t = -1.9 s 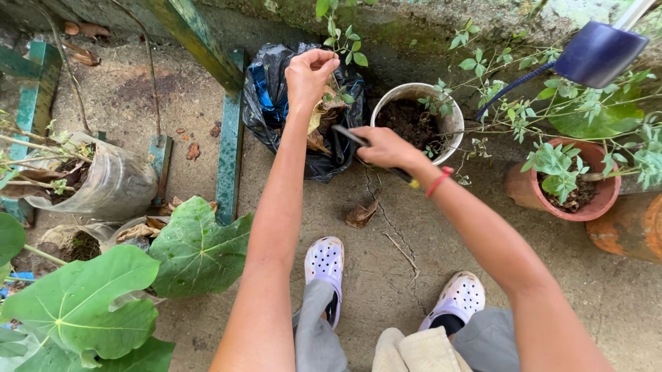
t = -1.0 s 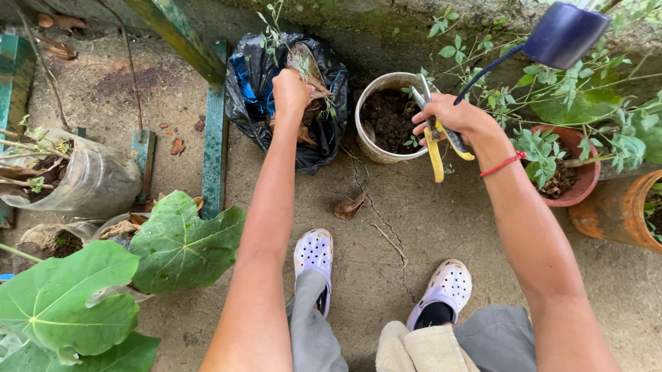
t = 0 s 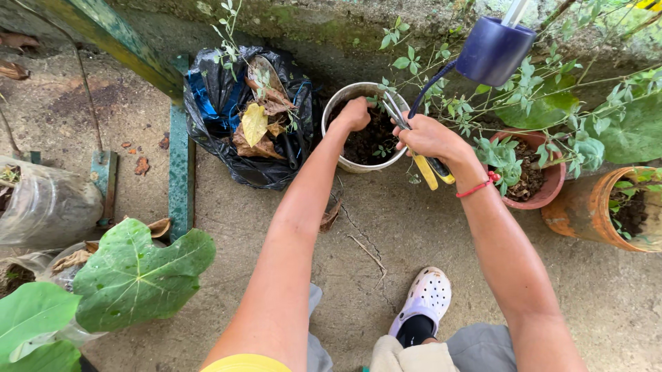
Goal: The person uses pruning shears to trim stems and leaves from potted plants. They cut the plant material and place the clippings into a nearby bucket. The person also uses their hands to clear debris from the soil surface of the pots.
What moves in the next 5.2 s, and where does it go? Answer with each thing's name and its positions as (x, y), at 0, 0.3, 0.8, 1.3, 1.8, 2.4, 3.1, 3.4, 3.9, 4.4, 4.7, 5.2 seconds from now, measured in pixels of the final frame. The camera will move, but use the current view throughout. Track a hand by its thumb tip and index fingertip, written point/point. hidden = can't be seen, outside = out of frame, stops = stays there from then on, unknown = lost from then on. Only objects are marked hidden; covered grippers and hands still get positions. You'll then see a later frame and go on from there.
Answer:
yellow-handled pruning shears: (412, 136) (402, 129) (389, 127) (387, 126) (368, 128) (366, 137) (427, 122) (429, 122) (422, 121) (455, 121) (455, 128) (463, 122)
left hand: (363, 114)/(372, 106) (341, 115)/(340, 110) (347, 140)/(346, 133) (349, 131)/(347, 131) (314, 95)/(314, 91) (258, 79)/(252, 71) (380, 149)/(379, 143) (379, 142)/(378, 141) (389, 145)/(388, 142) (381, 125)/(380, 121) (402, 122)/(404, 118) (422, 120)/(425, 120)
right hand: (402, 133)/(394, 129) (394, 129)/(385, 122) (379, 123)/(371, 115) (378, 120)/(370, 112) (362, 124)/(353, 113) (360, 138)/(353, 114) (415, 134)/(418, 126) (416, 135)/(419, 124) (413, 134)/(420, 125) (447, 139)/(446, 119) (446, 145)/(445, 125) (457, 138)/(458, 117)

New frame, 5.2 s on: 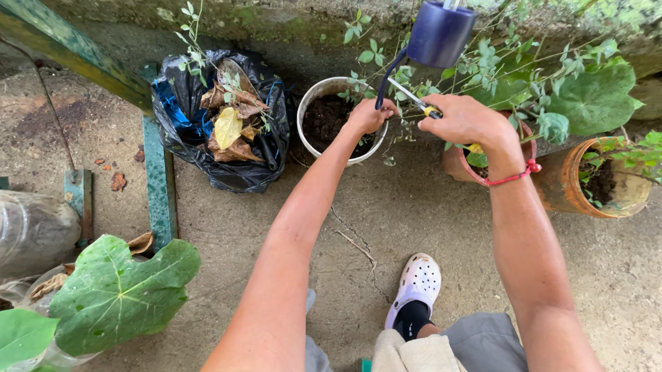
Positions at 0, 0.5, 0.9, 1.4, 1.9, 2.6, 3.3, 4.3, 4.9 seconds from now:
yellow-handled pruning shears: (428, 110) (424, 117) (385, 124) (335, 131) (333, 136) (350, 128) (579, 166) (530, 151) (580, 147)
thin dry twig: hidden hidden (351, 103) (307, 76) hidden hidden hidden hidden hidden
left hand: (392, 112)/(395, 112) (385, 111)/(384, 112) (349, 110)/(351, 112) (300, 99)/(304, 103) (293, 19)/(287, 27) (317, 74)/(323, 72) (494, 115)/(494, 107) (490, 115)/(490, 109) (481, 61)/(482, 57)
right hand: (423, 126)/(423, 105) (419, 131)/(419, 109) (381, 138)/(383, 120) (332, 129)/(323, 129) (331, 136)/(320, 136) (346, 139)/(337, 127) (560, 177)/(579, 162) (524, 159)/(539, 146) (559, 166)/(555, 155)

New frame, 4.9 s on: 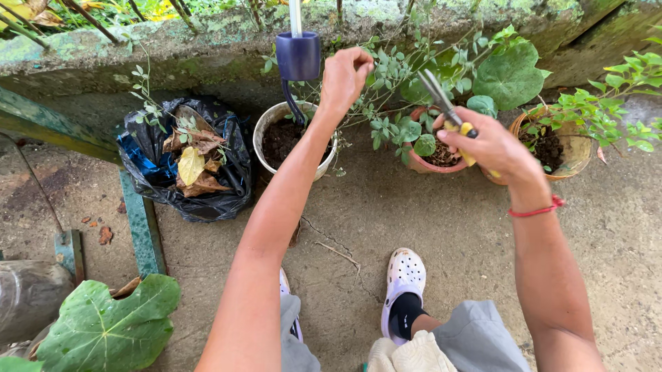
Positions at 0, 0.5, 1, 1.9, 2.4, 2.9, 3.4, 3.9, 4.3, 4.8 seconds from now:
yellow-handled pruning shears: (454, 119) (477, 121) (442, 104) (420, 85) (418, 65) (411, 56) (411, 53) (423, 60) (435, 79) (437, 139)
left hand: (371, 65)/(371, 61) (388, 45)/(389, 41) (402, 50)/(403, 42) (403, 33)/(401, 26) (382, 12)/(376, 9) (390, 13)/(383, 8) (391, 22)/(387, 20) unknown
right hand: (441, 137)/(441, 129) (466, 139)/(472, 129) (440, 124)/(450, 110) (419, 104)/(421, 90) (420, 86)/(423, 67) (415, 72)/(415, 47) (412, 69)/(413, 47) (416, 72)/(429, 58) (438, 110)/(439, 97) (428, 151)/(430, 151)

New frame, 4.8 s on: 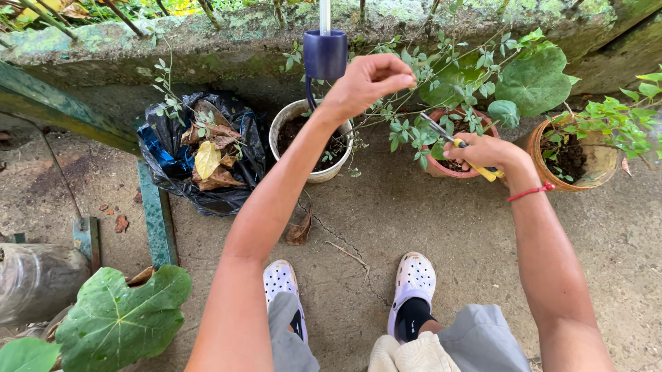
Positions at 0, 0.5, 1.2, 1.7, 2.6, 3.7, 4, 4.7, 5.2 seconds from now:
yellow-handled pruning shears: (456, 143) (456, 141) (458, 139) (455, 137) (428, 157) (464, 151) (462, 153) (459, 149) (449, 137)
left hand: (408, 83)/(409, 84) (427, 97)/(424, 93) (422, 107)/(420, 102) (427, 105)/(424, 97) (401, 124)/(399, 122) (411, 121)/(409, 116) (409, 122)/(407, 120) (414, 121)/(412, 116) (390, 94)/(388, 90)
right hand: (446, 155)/(448, 155) (440, 153)/(439, 150) (449, 157)/(446, 146) (443, 153)/(446, 140) (428, 176)/(429, 169) (460, 168)/(456, 157) (459, 170)/(454, 170) (456, 168)/(445, 158) (448, 155)/(445, 135)

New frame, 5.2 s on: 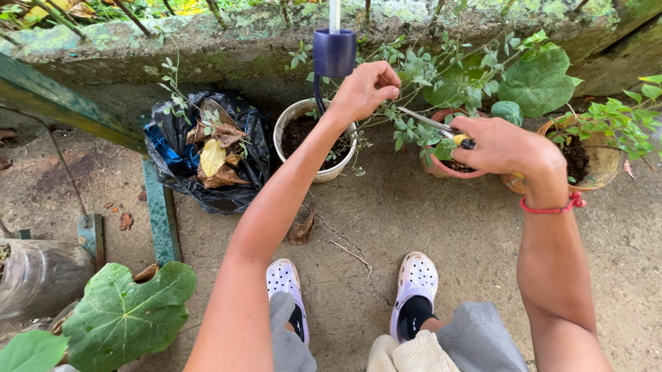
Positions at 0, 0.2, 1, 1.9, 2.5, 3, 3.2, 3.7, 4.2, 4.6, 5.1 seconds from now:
yellow-handled pruning shears: (455, 136) (418, 137) (296, 145) (295, 136) (303, 138) (298, 133) (305, 133) (316, 133) (313, 143) (311, 143) (301, 136)
leafy green stem cutting: (176, 96) (176, 96) (176, 96) (176, 96) (176, 96) (176, 96) (173, 98) (223, 84) (261, 83) (254, 82) (263, 85)
left hand: (397, 93)/(395, 89) (367, 112)/(364, 110) (229, 47)/(230, 50) (230, 121)/(230, 121) (213, 131)/(200, 136) (217, 125)/(214, 130) (216, 121)/(217, 126) (241, 102)/(241, 100) (268, 109)/(263, 107) (263, 106)/(259, 107) (271, 112)/(265, 111)
right hand: (454, 154)/(452, 135) (422, 154)/(425, 136) (285, 154)/(289, 153) (285, 144)/(285, 141) (290, 144)/(294, 142) (287, 135)/(292, 139) (295, 138)/(302, 144) (304, 138)/(309, 142) (311, 155)/(320, 151) (317, 152)/(319, 145) (311, 144)/(313, 137)

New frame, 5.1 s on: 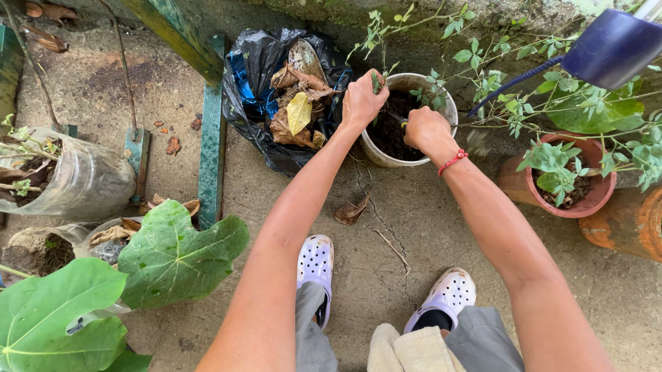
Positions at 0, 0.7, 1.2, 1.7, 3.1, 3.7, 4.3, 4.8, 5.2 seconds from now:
yellow-handled pruning shears: (404, 123) (399, 124) (396, 124) (403, 124) (413, 141) (418, 137) (409, 153) (451, 167) (603, 204)
leafy green stem cutting: (382, 50) (392, 58) (395, 62) (400, 77) (404, 90) (398, 86) (407, 91) (411, 102) (411, 102)
left hand: (386, 86)/(378, 83) (389, 96)/(382, 89) (389, 101)/(385, 91) (392, 107)/(389, 98) (396, 107)/(390, 104) (395, 106)/(389, 106) (394, 114)/(386, 109) (404, 135)/(395, 145) (531, 172)/(533, 179)
right hand: (413, 136)/(416, 128) (395, 131)/(397, 126) (407, 133)/(414, 131) (417, 133)/(421, 141) (426, 156)/(429, 150) (430, 154)/(433, 146) (421, 173)/(419, 142) (449, 187)/(452, 160) (600, 236)/(577, 201)

